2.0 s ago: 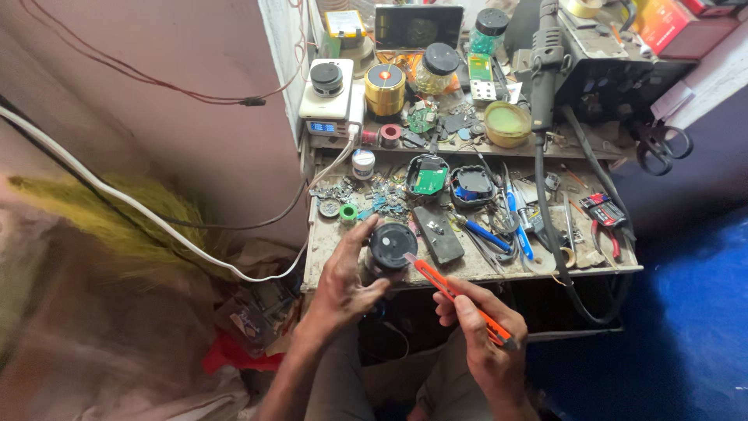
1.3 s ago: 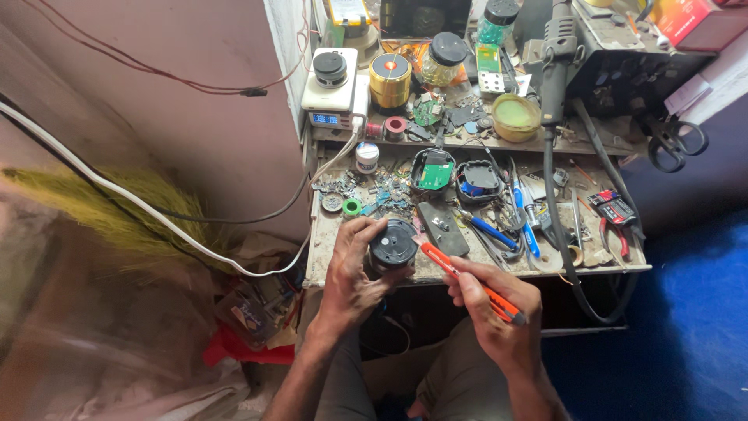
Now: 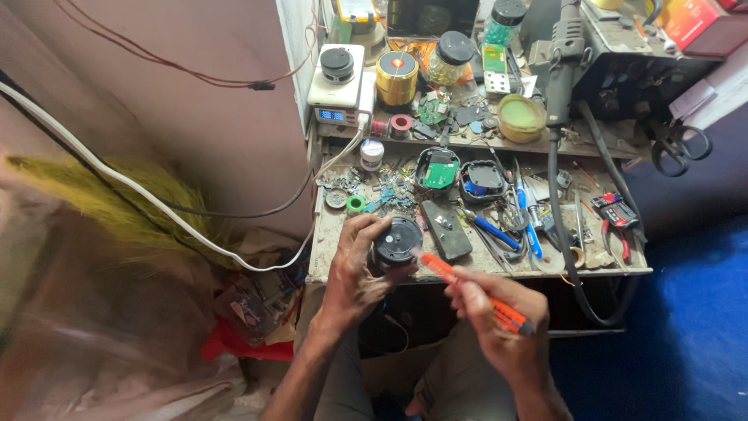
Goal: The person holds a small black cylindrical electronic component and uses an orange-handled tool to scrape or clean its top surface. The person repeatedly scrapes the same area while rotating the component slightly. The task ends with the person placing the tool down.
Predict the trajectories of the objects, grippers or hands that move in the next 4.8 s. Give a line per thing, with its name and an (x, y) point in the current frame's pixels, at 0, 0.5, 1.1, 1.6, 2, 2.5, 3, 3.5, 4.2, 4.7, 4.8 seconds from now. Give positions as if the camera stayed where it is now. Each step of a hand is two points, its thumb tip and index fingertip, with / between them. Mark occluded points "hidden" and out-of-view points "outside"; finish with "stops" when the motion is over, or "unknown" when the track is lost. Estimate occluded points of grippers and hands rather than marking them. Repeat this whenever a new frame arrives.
orange utility knife: (475, 291) (470, 298) (462, 304) (463, 304) (457, 311) (456, 309) (457, 308) (458, 307) (458, 310) (461, 305) (455, 310)
right hand: (468, 285)/(457, 271) (462, 291)/(455, 273) (457, 297)/(446, 279) (457, 297)/(449, 279) (451, 303)/(444, 285) (453, 303)/(444, 284) (452, 301)/(443, 281) (454, 301)/(447, 279) (456, 302)/(446, 285) (456, 298)/(447, 280) (449, 302)/(441, 282)

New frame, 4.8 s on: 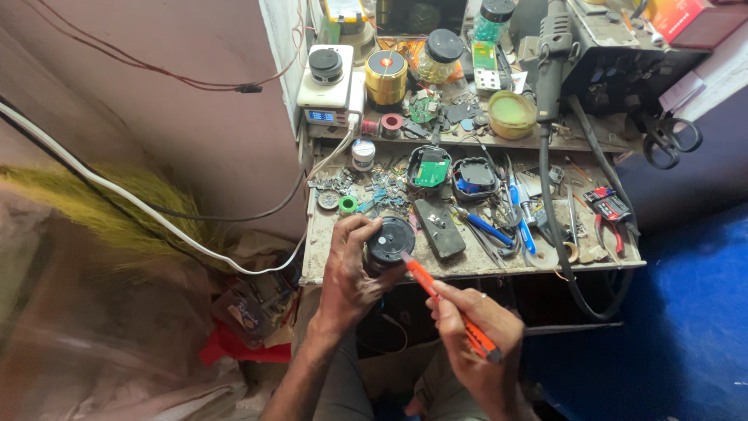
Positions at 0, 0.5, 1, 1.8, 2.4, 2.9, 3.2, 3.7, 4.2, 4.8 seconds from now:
orange utility knife: (451, 308) (446, 310) (446, 310) (446, 311) (446, 312) (466, 290) (468, 288) (465, 287) (462, 269) (460, 296)
right hand: (445, 300)/(437, 281) (441, 303)/(435, 286) (439, 305)/(433, 285) (437, 303)/(431, 284) (440, 305)/(433, 284) (460, 284)/(452, 267) (463, 280)/(454, 264) (461, 281)/(451, 268) (460, 268)/(449, 254) (457, 290)/(443, 280)

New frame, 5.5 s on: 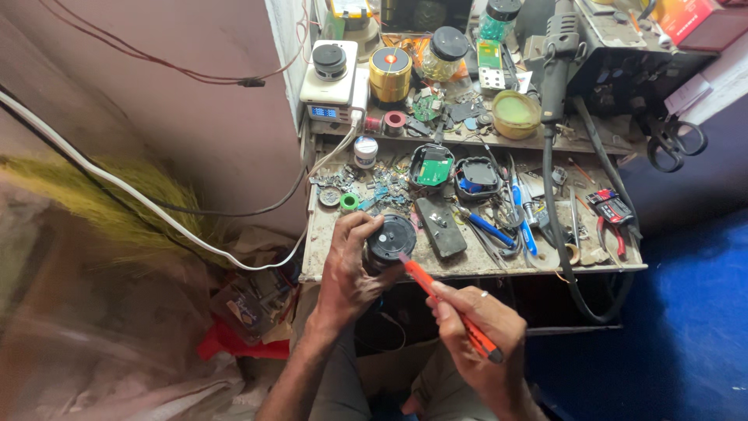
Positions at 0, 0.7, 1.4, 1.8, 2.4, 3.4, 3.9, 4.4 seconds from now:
left hand: (407, 266)/(380, 216) (406, 265)/(380, 217) (409, 268)/(368, 209) stops

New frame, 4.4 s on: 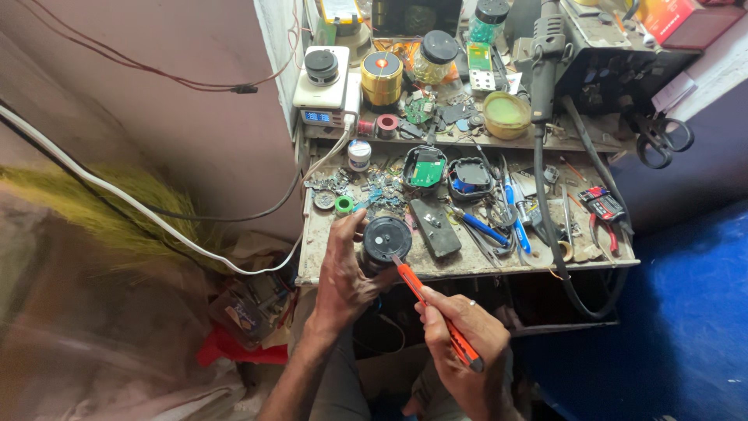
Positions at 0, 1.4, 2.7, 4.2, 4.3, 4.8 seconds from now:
orange utility knife: (438, 313) (445, 312) (436, 316) (485, 306) (484, 305) (478, 305)
left hand: (402, 268)/(361, 208) (404, 266)/(361, 209) (399, 268)/(359, 209) (395, 265)/(387, 250) (396, 265)/(382, 256) (395, 264)/(388, 250)
right hand: (431, 308)/(425, 289) (439, 306)/(435, 283) (430, 309)/(428, 288) (483, 301)/(478, 280) (483, 301)/(476, 281) (477, 300)/(469, 281)

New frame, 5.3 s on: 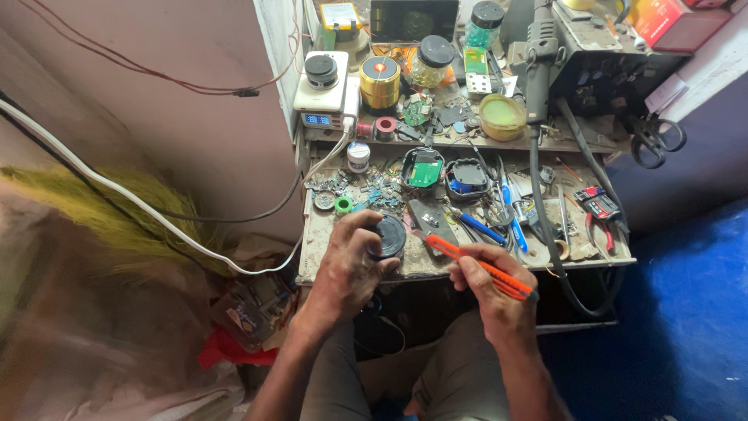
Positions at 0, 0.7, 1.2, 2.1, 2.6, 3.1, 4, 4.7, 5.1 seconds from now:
orange utility knife: (478, 267) (469, 252) (466, 246) (471, 242) stops
left hand: (396, 265)/(378, 243) (398, 270)/(372, 210) (399, 270)/(374, 209) (388, 272)/(377, 209) stops
right hand: (468, 260)/(463, 246) (459, 249)/(446, 238) (455, 242)/(442, 230) (464, 243)/(450, 232) (467, 244)/(452, 237) (469, 240)/(453, 234) (468, 238)/(453, 231) (466, 239)/(451, 234) (464, 242)/(449, 237)

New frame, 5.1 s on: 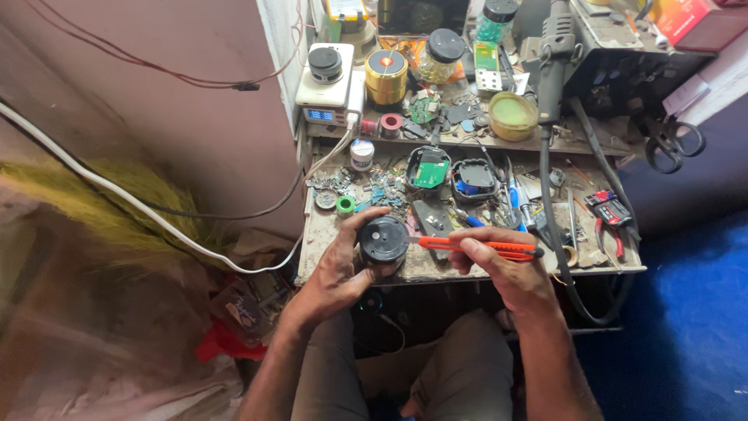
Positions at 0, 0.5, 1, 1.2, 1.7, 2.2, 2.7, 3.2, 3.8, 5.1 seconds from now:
orange utility knife: (478, 247) (480, 247) (473, 239) (472, 238) (475, 238) (462, 239) stops
right hand: (468, 243)/(453, 237) (469, 243)/(454, 237) (467, 237)/(453, 227) (462, 237)/(449, 225) (466, 238)/(452, 231) (452, 236)/(442, 224) stops

